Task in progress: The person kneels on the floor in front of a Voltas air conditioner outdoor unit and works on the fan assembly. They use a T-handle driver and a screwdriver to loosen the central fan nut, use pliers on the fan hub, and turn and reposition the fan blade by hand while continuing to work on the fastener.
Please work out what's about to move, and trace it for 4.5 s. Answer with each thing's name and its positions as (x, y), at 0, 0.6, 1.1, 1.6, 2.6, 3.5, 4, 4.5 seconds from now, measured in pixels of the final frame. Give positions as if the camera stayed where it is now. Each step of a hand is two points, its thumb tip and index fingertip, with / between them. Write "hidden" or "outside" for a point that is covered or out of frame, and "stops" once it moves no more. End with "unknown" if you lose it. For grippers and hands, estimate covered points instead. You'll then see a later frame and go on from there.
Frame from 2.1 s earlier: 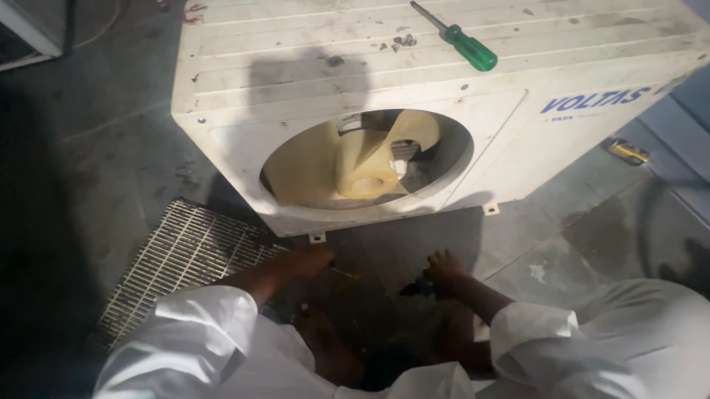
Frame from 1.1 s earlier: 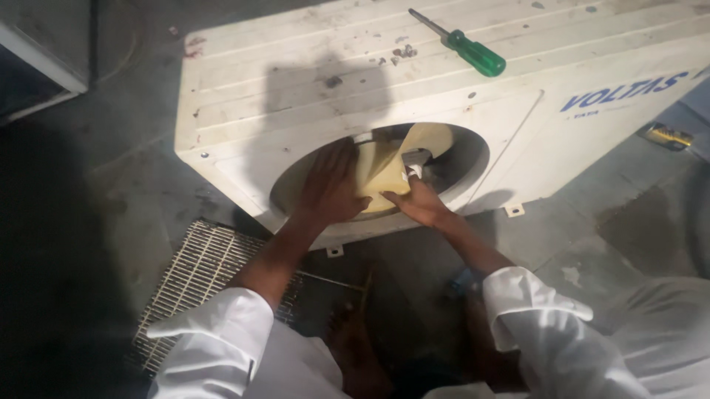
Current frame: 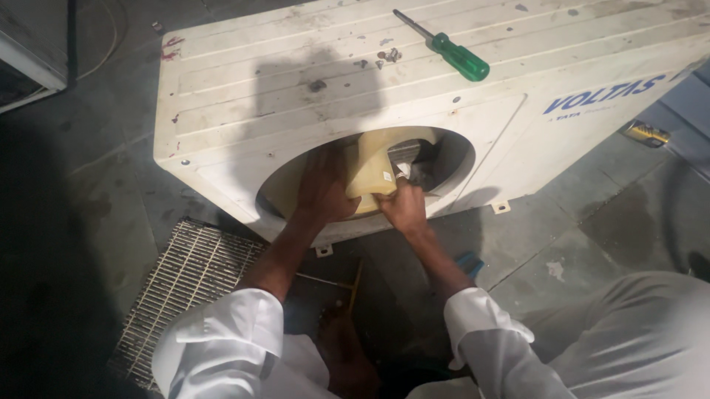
yellowish plastic fan blade: (371, 175) (371, 177) (353, 168) (353, 165) (357, 169) (358, 169) (365, 174) (370, 174)
left hand: (357, 195)/(343, 151) (358, 193)/(348, 147) (356, 194)/(325, 143) (349, 195)/(332, 141) (350, 198)/(330, 145) (354, 193)/(343, 150) stops

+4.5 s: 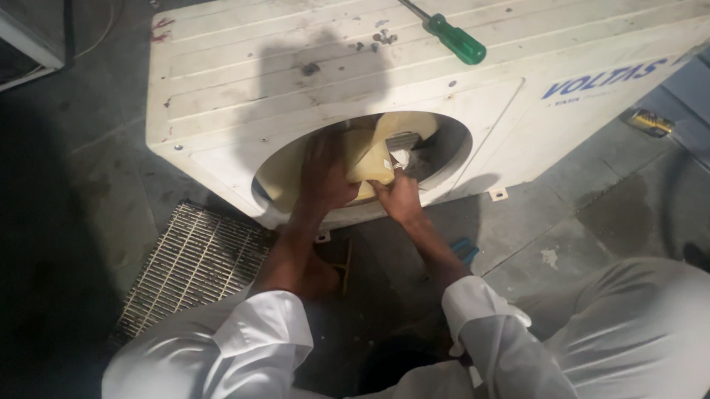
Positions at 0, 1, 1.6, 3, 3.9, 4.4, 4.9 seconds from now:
yellowish plastic fan blade: (368, 160) (364, 160) (367, 160) (364, 159) (361, 155) (350, 157) (357, 156)
left hand: (356, 174)/(341, 134) (349, 176)/(335, 137) (349, 177)/(334, 135) (351, 175)/(331, 133) (351, 178)/(332, 133) (354, 185)/(339, 160) (329, 163)/(329, 166)
right hand: (369, 179)/(388, 169) (372, 180)/(390, 172) (370, 180)/(389, 175) (371, 179)/(387, 174) (371, 175)/(388, 168) (370, 179)/(383, 162) (388, 167)/(394, 153)

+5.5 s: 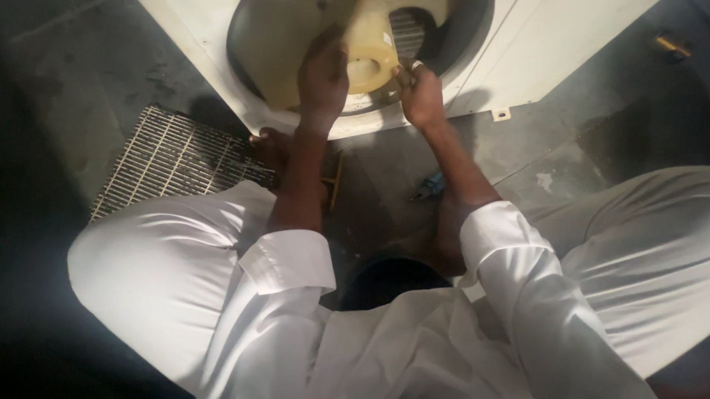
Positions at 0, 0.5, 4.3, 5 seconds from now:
yellowish plastic fan blade: (364, 53) (364, 58) (348, 97) (351, 85)
left hand: (342, 49)/(338, 32) (336, 61)/(353, 25) (315, 71)/(306, 80) (315, 66)/(302, 68)
right hand: (393, 64)/(397, 62) (382, 80)/(383, 71) (375, 93)/(374, 91) (360, 108)/(358, 92)

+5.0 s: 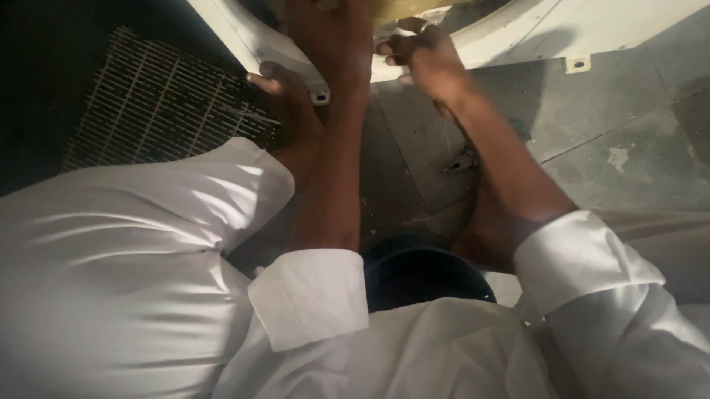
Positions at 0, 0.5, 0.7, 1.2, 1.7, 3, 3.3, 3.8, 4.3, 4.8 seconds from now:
yellowish plastic fan blade: (394, 9) (396, 11) (394, 10) (383, 1) outside outside outside outside outside outside
left hand: outside outside outside (402, 0)/outside outside (398, 22)/outside (414, 26)/outside outside outside outside
right hand: (403, 44)/(400, 22) (383, 57)/(380, 34) (391, 51)/(387, 26) (434, 7)/(437, 9) outside (419, 19)/(407, 18) (403, 29)/(385, 25) (529, 21)/(519, 25) unknown

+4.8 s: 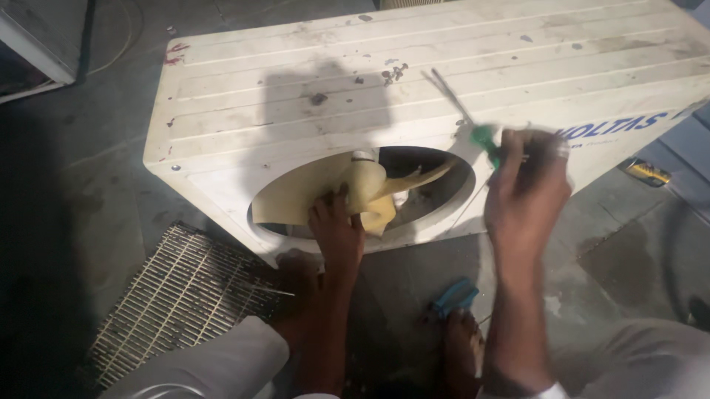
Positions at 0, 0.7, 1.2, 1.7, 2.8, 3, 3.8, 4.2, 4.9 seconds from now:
green-handled screwdriver: (477, 131) (406, 202) (392, 183) (389, 185) (386, 183) (382, 180) (380, 168) (393, 219) (408, 245)
left hand: (357, 217)/(343, 185) (365, 214)/(357, 181) (368, 216)/(357, 182) (368, 216)/(358, 185) (367, 217)/(356, 185) (369, 216)/(356, 186) (369, 217)/(362, 186) (358, 217)/(343, 194) (356, 218)/(337, 207)
right hand: (511, 141)/(513, 147) (410, 207)/(408, 211) (389, 188)/(400, 194) (389, 191)/(395, 192) (389, 190)/(392, 189) (381, 194)/(387, 200) (370, 189)/(387, 180) (385, 219)/(383, 216) (399, 243)/(397, 242)

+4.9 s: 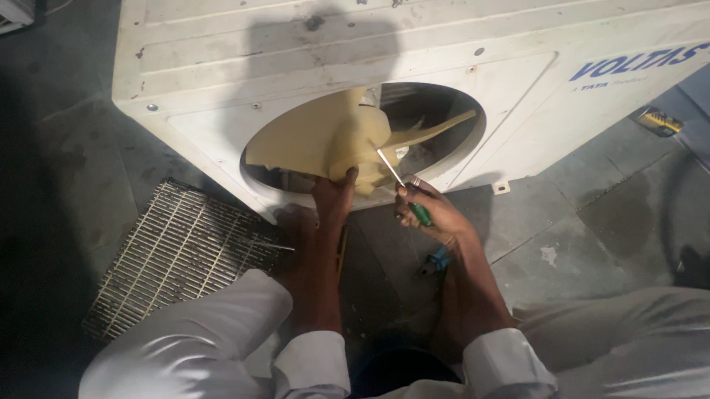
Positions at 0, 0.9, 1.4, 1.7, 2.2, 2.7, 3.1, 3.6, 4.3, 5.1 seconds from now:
green-handled screwdriver: (409, 197) (371, 152) (371, 150) (372, 155) (376, 159) (385, 154) (387, 150) (385, 153) (389, 196) (401, 192)
left hand: (355, 170)/(335, 158) (354, 168)/(341, 164) (353, 166)/(339, 158) (354, 171)/(346, 163) (351, 174)/(336, 169) (347, 169)/(335, 163) (350, 168)/(334, 158) (349, 174)/(337, 163) (363, 163)/(371, 185) (383, 179)/(383, 180)
right hand: (401, 194)/(399, 193) (371, 165)/(391, 158) (370, 164)/(389, 156) (368, 168)/(390, 166) (365, 171)/(391, 178) (369, 168)/(392, 169) (371, 165)/(391, 164) (372, 170)/(391, 168) (386, 203)/(389, 198) (408, 212)/(410, 195)

